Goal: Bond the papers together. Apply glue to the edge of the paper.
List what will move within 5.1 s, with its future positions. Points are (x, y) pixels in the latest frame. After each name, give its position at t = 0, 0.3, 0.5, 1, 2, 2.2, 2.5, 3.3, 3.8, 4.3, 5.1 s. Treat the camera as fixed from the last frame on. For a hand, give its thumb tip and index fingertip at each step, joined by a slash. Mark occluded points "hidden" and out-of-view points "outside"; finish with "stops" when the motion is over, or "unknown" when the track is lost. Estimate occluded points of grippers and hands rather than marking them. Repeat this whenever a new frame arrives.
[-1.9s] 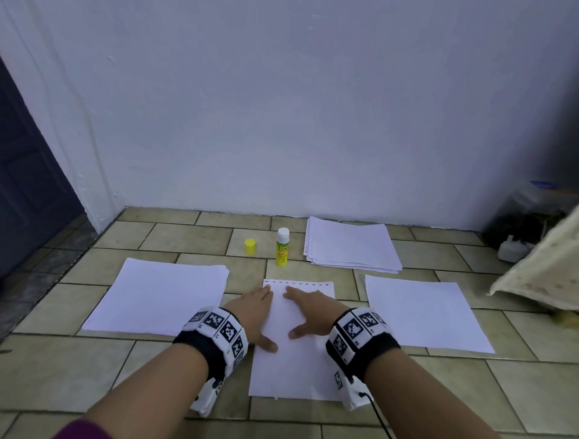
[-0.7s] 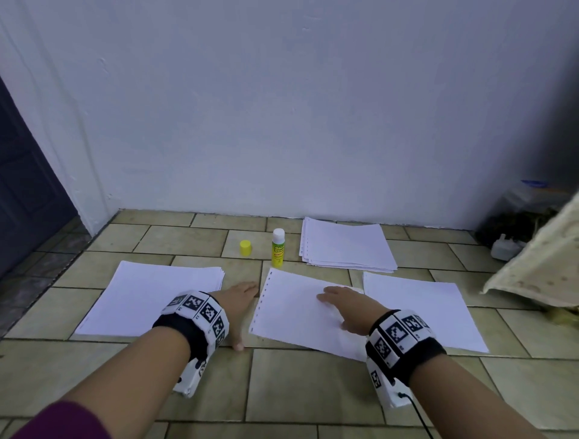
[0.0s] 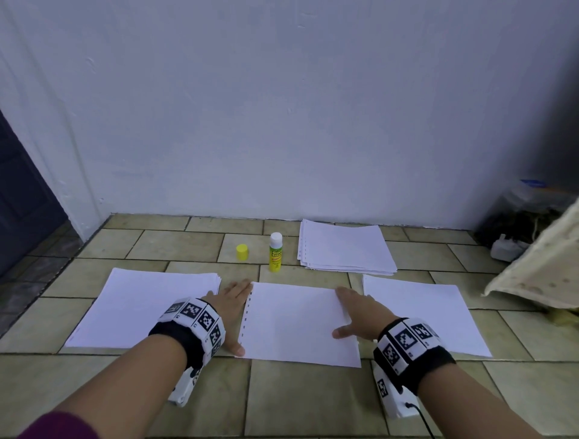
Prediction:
white perforated paper sheet: (299, 323) (299, 323) (300, 323) (304, 324) (366, 237) (348, 235) (341, 243) (347, 246) stops
white paper sheet with dashed edge: (145, 306) (145, 306) (145, 306) (145, 306) (145, 306) (145, 306) (145, 306) (145, 306) (140, 300) (143, 304) (275, 326)
left hand: (242, 350)/(252, 278) (239, 354)/(251, 279) (240, 353)/(248, 280) (241, 351)/(249, 279) (239, 353)/(248, 280) (239, 354)/(249, 280) (241, 357)/(248, 280) (236, 318)/(244, 277) (221, 310)/(195, 275) (180, 320)/(183, 300) (282, 335)/(303, 321)
right hand: (330, 332)/(336, 284) (329, 331)/(338, 280) (329, 332)/(342, 281) (336, 311)/(340, 291) (412, 252)/(395, 233) (392, 239)/(376, 229) (370, 248)/(369, 240) (371, 313)/(378, 286) (369, 313)/(378, 288) (370, 316)/(383, 296) (381, 311)/(385, 303)

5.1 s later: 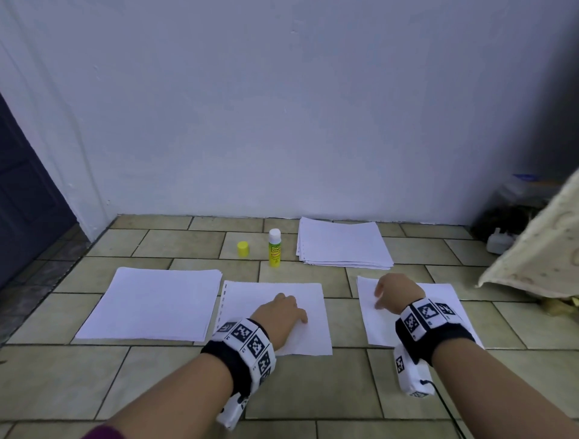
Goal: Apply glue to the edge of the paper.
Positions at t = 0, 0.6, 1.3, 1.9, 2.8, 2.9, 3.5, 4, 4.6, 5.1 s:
white paper sheet with dashed edge: (274, 317) (280, 316) (280, 312) (282, 311) (289, 325) (289, 323) (292, 320) (292, 319) (290, 323) (284, 317)
yellow glue stick: (274, 247) (274, 247) (324, 261) (317, 258) (346, 254) (341, 252) (298, 254) (334, 294) (344, 266) (311, 253)
left hand: (281, 325)/(301, 313) (274, 337)/(290, 305) (285, 336)/(290, 301) (291, 332)/(289, 298) (290, 332)/(287, 297) (292, 331)/(296, 301) (285, 331)/(287, 294) (288, 332)/(291, 297) (284, 335)/(302, 308) (288, 333)/(279, 295)
right hand: (377, 303)/(382, 295) (292, 255)/(300, 244) (318, 273)/(322, 260) (316, 264)/(321, 250) (339, 263)/(342, 246) (335, 258)/(340, 244) (297, 256)/(296, 247) (334, 296)/(326, 286) (341, 266)/(342, 257) (309, 257)/(307, 248)

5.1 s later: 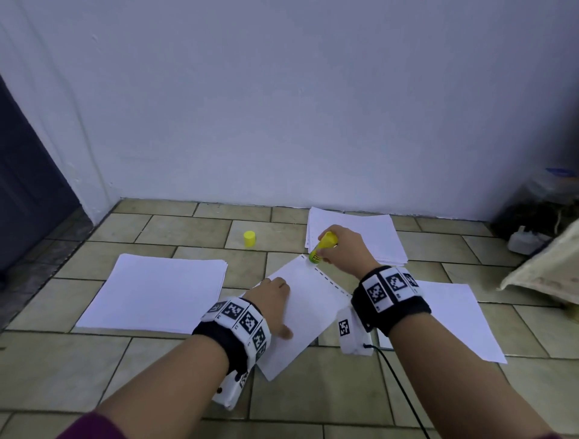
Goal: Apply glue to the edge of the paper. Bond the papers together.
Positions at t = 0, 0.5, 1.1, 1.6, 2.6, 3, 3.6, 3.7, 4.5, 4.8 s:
white paper sheet with dashed edge: (291, 313) (292, 311) (294, 323) (299, 319) (309, 300) (301, 300) (293, 302) (299, 301) (309, 303) (309, 303)
white paper sheet: (445, 316) (445, 316) (445, 316) (445, 316) (445, 316) (445, 316) (445, 316) (445, 316) (428, 309) (426, 268)
yellow glue stick: (322, 247) (336, 271) (347, 259) (301, 249) (372, 258) (307, 238) (280, 239) stops
left hand: (295, 330)/(286, 289) (293, 333)/(292, 288) (298, 336)/(291, 299) (300, 331)/(281, 285) (266, 306)/(275, 284) (272, 316)/(267, 272) (270, 317)/(265, 271) (270, 317)/(266, 272) (272, 317)/(267, 274) (273, 324)/(267, 273)
right hand: (320, 252)/(318, 241) (335, 274)/(330, 262) (342, 259)/(343, 249) (301, 253)/(298, 243) (366, 256)/(380, 255) (304, 243)/(304, 238) (273, 253)/(289, 237) (285, 249)/(301, 236) (400, 314)/(413, 299) (419, 275)/(426, 271)

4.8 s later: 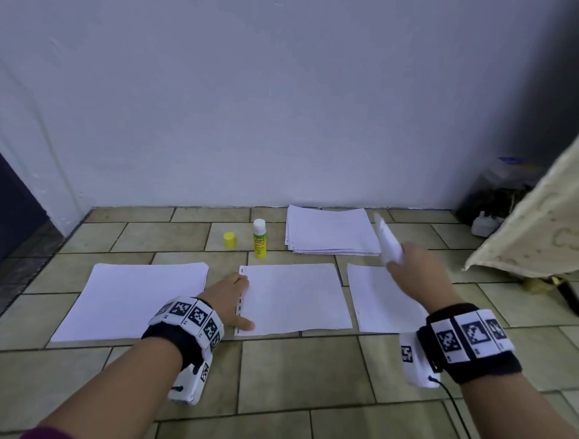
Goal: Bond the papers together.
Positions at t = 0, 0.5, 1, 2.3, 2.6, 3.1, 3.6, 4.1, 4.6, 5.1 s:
white paper sheet: (392, 251) (285, 293) (286, 292) (286, 294) (286, 295) (290, 299) stops
left hand: (257, 321)/(249, 272) (257, 324)/(250, 275) (258, 324)/(253, 275) (247, 319)/(243, 276) (246, 320)/(244, 277) (241, 321)/(244, 273) (238, 319)/(247, 283) (239, 306)/(244, 281) (247, 331)/(242, 278) (245, 330)/(244, 270)
right hand: (392, 262)/(398, 257) (257, 299)/(277, 283) (253, 297)/(273, 280) (253, 310)/(268, 287) (253, 312)/(268, 287) (261, 325)/(270, 288) (266, 328)/(270, 288) (265, 329)/(270, 288) (265, 330)/(272, 286) (266, 311)/(272, 284)

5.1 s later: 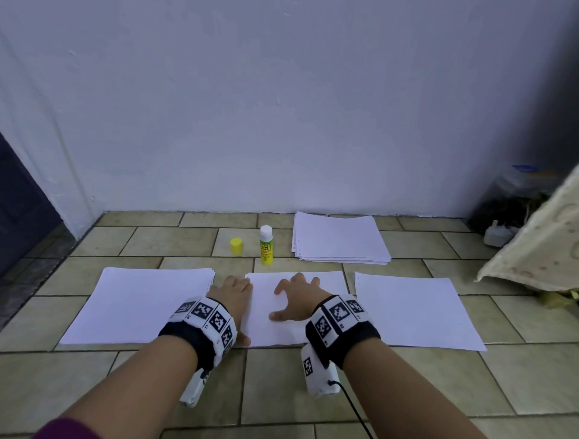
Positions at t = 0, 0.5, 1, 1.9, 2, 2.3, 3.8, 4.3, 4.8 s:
white paper sheet: (296, 308) (296, 307) (295, 308) (284, 338) (287, 333) (293, 328) (292, 314) (289, 314) (291, 319)
left hand: (250, 337)/(250, 277) (248, 337)/(249, 277) (253, 332)/(248, 281) (260, 325)/(253, 295) (258, 321)/(249, 289) (259, 324)/(249, 282) (249, 327)/(242, 284) (251, 325)/(240, 280) (247, 317)/(247, 286)
right hand: (270, 319)/(278, 291) (280, 308)/(275, 279) (316, 303)/(322, 278) (281, 316)/(277, 290) (279, 313)/(270, 287) (262, 319)/(250, 283) (257, 312)/(256, 290) (284, 306)/(280, 280) (315, 297)/(314, 289)

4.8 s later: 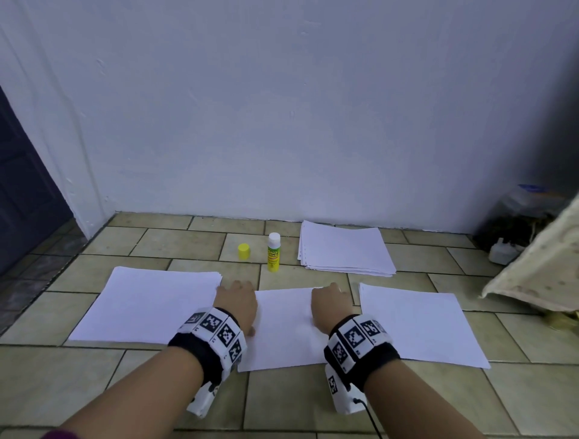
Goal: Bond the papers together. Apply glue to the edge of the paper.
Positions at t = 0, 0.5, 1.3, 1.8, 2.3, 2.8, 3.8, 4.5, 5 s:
white paper sheet: (295, 327) (284, 349) (295, 343) (297, 337) (291, 323) (291, 321) (356, 239) (340, 246) (340, 245)
left hand: (253, 323)/(253, 292) (254, 324)/(260, 318) (269, 349)/(257, 292) (259, 335)/(253, 301) (256, 337)/(245, 290) (256, 336)/(241, 290) (260, 335)/(244, 292) stops
right hand: (320, 306)/(319, 298) (285, 321)/(295, 298) (300, 324)/(308, 295) (302, 337)/(286, 304) (311, 335)/(335, 284) (316, 319)/(327, 282) (396, 252)/(383, 238) (361, 261)/(361, 248) (350, 266)/(359, 239)

